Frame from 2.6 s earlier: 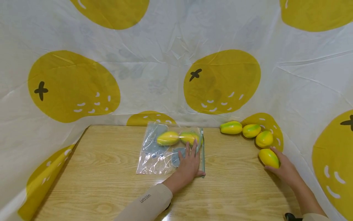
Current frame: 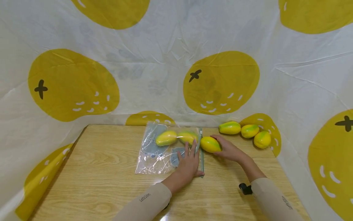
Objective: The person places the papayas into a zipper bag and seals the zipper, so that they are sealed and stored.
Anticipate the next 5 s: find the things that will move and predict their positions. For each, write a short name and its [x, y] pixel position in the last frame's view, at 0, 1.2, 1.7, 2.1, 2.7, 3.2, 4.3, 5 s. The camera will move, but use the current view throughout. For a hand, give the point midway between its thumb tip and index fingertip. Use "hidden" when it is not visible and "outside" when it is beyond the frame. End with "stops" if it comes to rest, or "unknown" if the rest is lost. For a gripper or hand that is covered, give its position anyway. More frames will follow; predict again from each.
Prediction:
yellow-green papaya: [167, 139] [161, 142] [159, 143] [159, 143] [156, 146] [154, 149] [151, 152] [151, 152]
yellow-green papaya: [188, 137] [181, 137] [179, 136] [178, 136] [174, 136] [172, 137] [167, 137] [167, 137]
yellow-green papaya: [211, 145] [204, 144] [201, 143] [200, 143] [196, 142] [194, 141] [189, 138] [189, 137]
right hand: [216, 144] [213, 144] [212, 145] [212, 145] [209, 144] [207, 144] [204, 141] [229, 138]

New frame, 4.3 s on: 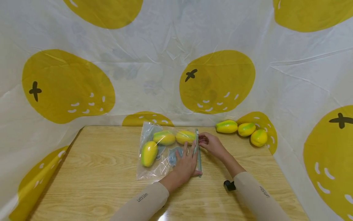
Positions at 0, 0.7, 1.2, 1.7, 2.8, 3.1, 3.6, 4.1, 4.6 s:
yellow-green papaya: [227, 127] [227, 127] [227, 127] [226, 127] [222, 132] [223, 133] [220, 141] [211, 148] [208, 147]
right hand: [202, 141] [226, 138] [234, 126] [231, 124] [228, 132] [229, 133] [227, 142] [217, 148] [213, 146]

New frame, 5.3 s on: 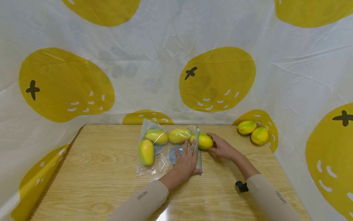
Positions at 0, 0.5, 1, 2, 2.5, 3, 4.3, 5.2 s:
yellow-green papaya: [157, 137] [154, 139] [153, 140] [154, 138] [153, 136] [151, 135] [150, 132] [150, 132]
yellow-green papaya: [180, 136] [176, 137] [175, 136] [177, 137] [175, 136] [174, 135] stops
yellow-green papaya: [202, 142] [197, 141] [195, 141] [193, 145] [189, 145] [186, 144] [179, 144] [179, 144]
right hand: [212, 141] [208, 142] [207, 144] [206, 145] [203, 146] [201, 146] [197, 146] [243, 133]

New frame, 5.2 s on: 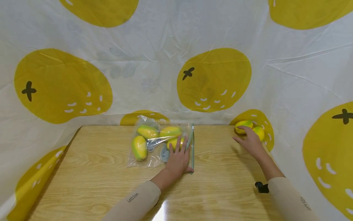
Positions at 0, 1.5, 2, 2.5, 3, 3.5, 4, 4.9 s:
yellow-green papaya: [258, 133] [256, 138] [256, 140] [247, 135] [231, 135] [218, 139] [209, 142] [201, 144]
right hand: [240, 133] [261, 138] [262, 140] [252, 135] [236, 135] [223, 139] [213, 141] [206, 143]

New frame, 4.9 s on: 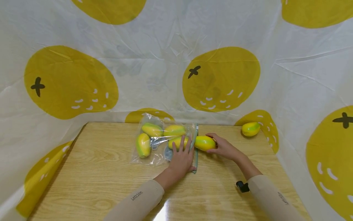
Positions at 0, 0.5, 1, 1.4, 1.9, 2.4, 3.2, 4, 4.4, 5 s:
yellow-green papaya: [179, 144] [177, 144] [174, 143] [173, 143] [168, 142] [165, 142] [161, 143] stops
yellow-green papaya: [205, 144] [202, 142] [200, 142] [199, 142] [193, 142] [189, 142] [185, 140] [181, 140] stops
right hand: [210, 143] [209, 143] [206, 143] [205, 142] [202, 142] [201, 141] [200, 143] [198, 143] [204, 142] [235, 130]

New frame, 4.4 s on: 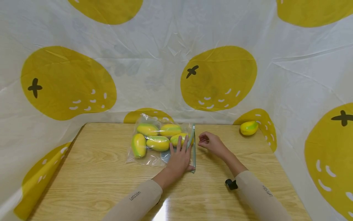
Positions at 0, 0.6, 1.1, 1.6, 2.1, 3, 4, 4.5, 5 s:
yellow-green papaya: [249, 128] [249, 128] [248, 128] [246, 127] [247, 130] [241, 135] [211, 149] [204, 151] [198, 152]
right hand: [203, 141] [234, 129] [250, 123] [248, 124] [251, 128] [246, 135] [217, 149] [210, 151] [205, 152]

